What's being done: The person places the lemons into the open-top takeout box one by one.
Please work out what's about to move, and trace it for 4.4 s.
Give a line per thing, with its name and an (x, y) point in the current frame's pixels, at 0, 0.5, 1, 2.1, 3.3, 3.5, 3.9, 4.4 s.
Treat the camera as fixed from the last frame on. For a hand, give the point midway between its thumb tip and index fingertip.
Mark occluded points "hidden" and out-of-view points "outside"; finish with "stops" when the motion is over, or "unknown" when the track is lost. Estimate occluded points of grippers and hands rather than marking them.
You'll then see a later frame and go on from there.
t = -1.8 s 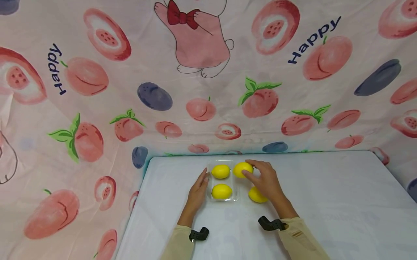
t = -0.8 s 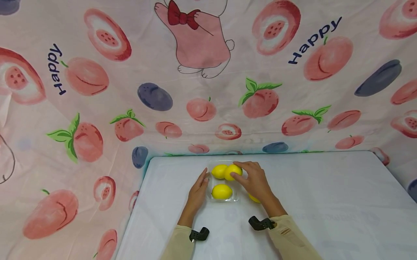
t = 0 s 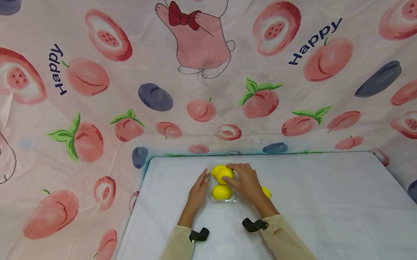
yellow lemon: (225, 176) (222, 177) (220, 178) (217, 180) stops
right hand: (225, 172) (222, 173) (219, 174) (215, 176) (229, 168) (236, 165) (250, 166) (260, 175)

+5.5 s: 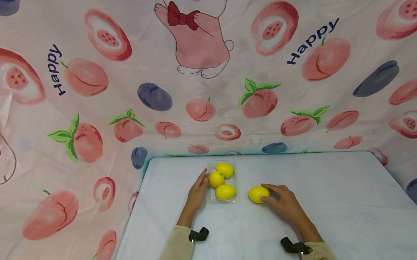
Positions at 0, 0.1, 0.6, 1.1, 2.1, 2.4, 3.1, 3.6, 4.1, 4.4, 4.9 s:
yellow lemon: (259, 194) (259, 194) (258, 195) (259, 192) (251, 179) (246, 176) (235, 175) (231, 176) stops
right hand: (262, 191) (262, 191) (261, 191) (260, 189) (251, 175) (246, 173) (234, 172) (229, 174) stops

